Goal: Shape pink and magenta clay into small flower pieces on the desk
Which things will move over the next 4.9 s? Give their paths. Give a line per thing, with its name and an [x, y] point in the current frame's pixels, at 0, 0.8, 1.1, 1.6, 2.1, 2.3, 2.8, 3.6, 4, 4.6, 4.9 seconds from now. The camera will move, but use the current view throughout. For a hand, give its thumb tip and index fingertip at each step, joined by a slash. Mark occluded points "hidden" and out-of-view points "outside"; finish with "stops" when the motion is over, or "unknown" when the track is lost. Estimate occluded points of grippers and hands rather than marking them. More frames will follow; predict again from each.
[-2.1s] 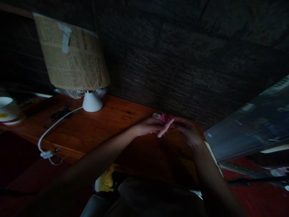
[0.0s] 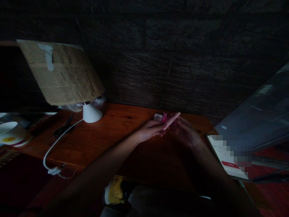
light pink clay roll: [171, 121] [173, 121] [177, 132] [181, 149] [186, 167] [187, 175] hidden hidden [184, 163] [179, 159] [177, 156]
left hand: [167, 126]/[167, 129] [170, 127]/[169, 131] [168, 126]/[169, 131] [160, 117]/[164, 125] [157, 114]/[163, 122] [156, 113]/[163, 122] [156, 112]/[162, 122] [155, 112]/[162, 123] [156, 113]/[164, 123] [155, 112]/[162, 122] [157, 114]/[164, 123]
right hand: [175, 122]/[172, 117] [172, 124]/[169, 120] [176, 134]/[174, 137] [175, 168]/[173, 149] [169, 160]/[172, 142] [183, 201]/[181, 174] [169, 151]/[172, 135] [160, 154]/[158, 140] [184, 199]/[177, 169] [169, 157]/[163, 141] [190, 163]/[180, 157]

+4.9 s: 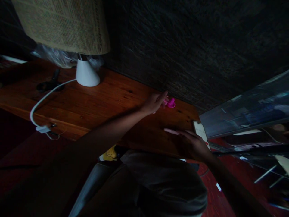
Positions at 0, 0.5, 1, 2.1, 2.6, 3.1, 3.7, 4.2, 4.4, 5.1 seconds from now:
light pink clay roll: [172, 131] [174, 125] [177, 118] [160, 98] [159, 98] [158, 96] [158, 95] [157, 95] [159, 96] [160, 97]
flattened light pink clay piece: hidden hidden hidden [154, 110] [163, 105] [164, 103] [163, 101] [167, 98] [167, 99] [167, 102]
left hand: [167, 92]/[169, 103] [167, 92]/[168, 103] [173, 102]/[173, 106] [163, 92]/[165, 93] [167, 102]/[163, 103] [167, 102]/[162, 102] [165, 103]/[162, 101] [167, 96]/[163, 95] [167, 97]/[164, 95] [169, 101]/[167, 98]
right hand: [182, 137]/[174, 132] [169, 126]/[166, 119] [177, 124]/[175, 122] [156, 111]/[156, 108] [167, 107]/[165, 104] [170, 104]/[167, 105] [167, 105]/[164, 104] [170, 103]/[168, 102] [169, 103]/[168, 102] [169, 104]/[165, 101]

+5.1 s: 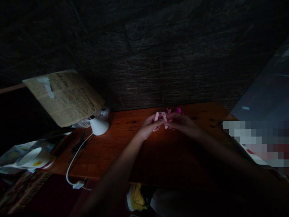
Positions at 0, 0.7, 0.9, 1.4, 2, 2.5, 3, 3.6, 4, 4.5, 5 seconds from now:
light pink clay roll: [156, 119] [156, 118] [157, 118] [155, 118] [160, 121] [162, 123] [157, 118] [159, 119] [157, 118] [155, 119] [155, 119]
left hand: [165, 120]/[165, 116] [165, 119]/[165, 117] [166, 119]/[166, 121] [165, 117]/[162, 119] [167, 121]/[166, 119] [167, 125]/[169, 120] [164, 121]/[165, 116] [166, 122]/[167, 117] [165, 120]/[163, 119] [165, 121]/[163, 123] [166, 121]/[163, 123]
right hand: [165, 124]/[164, 120] [165, 124]/[163, 122] [165, 123]/[163, 123] [165, 126]/[162, 123] [165, 123]/[163, 123] [165, 125]/[163, 127] [166, 124]/[162, 123] [164, 120]/[162, 121] [164, 123]/[162, 122] [163, 125]/[163, 125] [165, 125]/[164, 125]

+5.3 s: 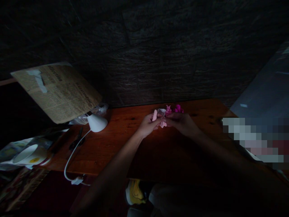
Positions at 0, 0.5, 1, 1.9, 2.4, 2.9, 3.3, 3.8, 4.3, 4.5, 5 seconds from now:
light pink clay roll: [154, 116] [156, 115] [156, 116] [155, 117] [155, 118] [150, 121] [150, 121] [152, 122] [152, 116] stops
flattened light pink clay piece: [163, 123] [163, 122] [164, 121] [164, 120] [164, 121] [159, 119] [159, 116] [161, 119] [162, 119] [161, 115] [162, 114]
left hand: [165, 119]/[163, 118] [164, 118]/[162, 118] [164, 117]/[161, 118] [163, 115]/[161, 122] [165, 118]/[162, 123] [154, 116]/[153, 114] [154, 114]/[153, 116] [159, 112]/[157, 118] [161, 113]/[159, 118] [164, 115]/[157, 116] [163, 119]/[159, 116]
right hand: [163, 120]/[163, 122] [163, 121]/[161, 118] [165, 120]/[162, 118] [165, 119]/[161, 118] [164, 122]/[161, 121] [168, 117]/[167, 115] [168, 114]/[167, 114] [162, 125]/[160, 120] [163, 122]/[160, 121] [164, 120]/[161, 120] [165, 119]/[162, 120]

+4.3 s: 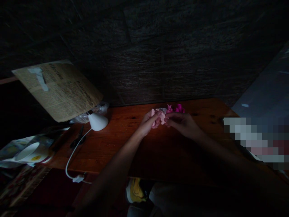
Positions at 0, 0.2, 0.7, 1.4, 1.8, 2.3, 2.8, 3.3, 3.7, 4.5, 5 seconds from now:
light pink clay roll: [153, 115] [152, 114] [151, 115] [153, 118] [155, 120] stops
left hand: [162, 112]/[160, 117] [165, 114]/[158, 115] [164, 118]/[160, 115] [164, 119]/[161, 117] [163, 121]/[162, 119] [164, 122]/[162, 119] [163, 122]/[163, 120] [165, 123]/[162, 120] [164, 120]/[163, 122] [165, 126]/[166, 123] [165, 124]/[164, 123]
right hand: [164, 121]/[161, 120] [165, 119]/[162, 119] [166, 118]/[163, 119] [165, 116]/[163, 118] [166, 119]/[165, 121] [165, 119]/[163, 121] [165, 119]/[164, 121] [165, 121]/[164, 121] [165, 122]/[163, 123] stops

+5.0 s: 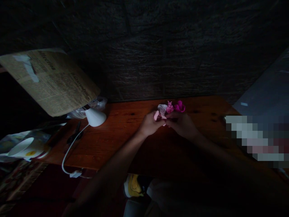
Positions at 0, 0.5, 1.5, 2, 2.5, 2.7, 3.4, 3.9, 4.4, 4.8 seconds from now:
light pink clay roll: [156, 115] [154, 114] [155, 114] [146, 109] [150, 110] [149, 109] [150, 112] [153, 113] [155, 114] [151, 112]
flattened light pink clay piece: [164, 119] [163, 118] [164, 117] [167, 111] [165, 112] [164, 116] [165, 115] [166, 116] [166, 115] [164, 112]
left hand: [165, 121]/[164, 120] [165, 119]/[164, 120] [163, 117]/[163, 116] [153, 111]/[155, 112] [162, 111]/[160, 110] [160, 110]/[160, 108] [163, 114]/[164, 108] [165, 115]/[165, 112] [171, 119]/[169, 115] [166, 113]/[164, 109]
right hand: [165, 121]/[163, 121] [165, 119]/[163, 119] [166, 119]/[164, 123] [168, 115]/[170, 118] [165, 116]/[166, 119] [164, 119]/[164, 122] [172, 116]/[167, 115] [169, 114]/[167, 112] [166, 113]/[167, 115] [167, 115]/[165, 111]

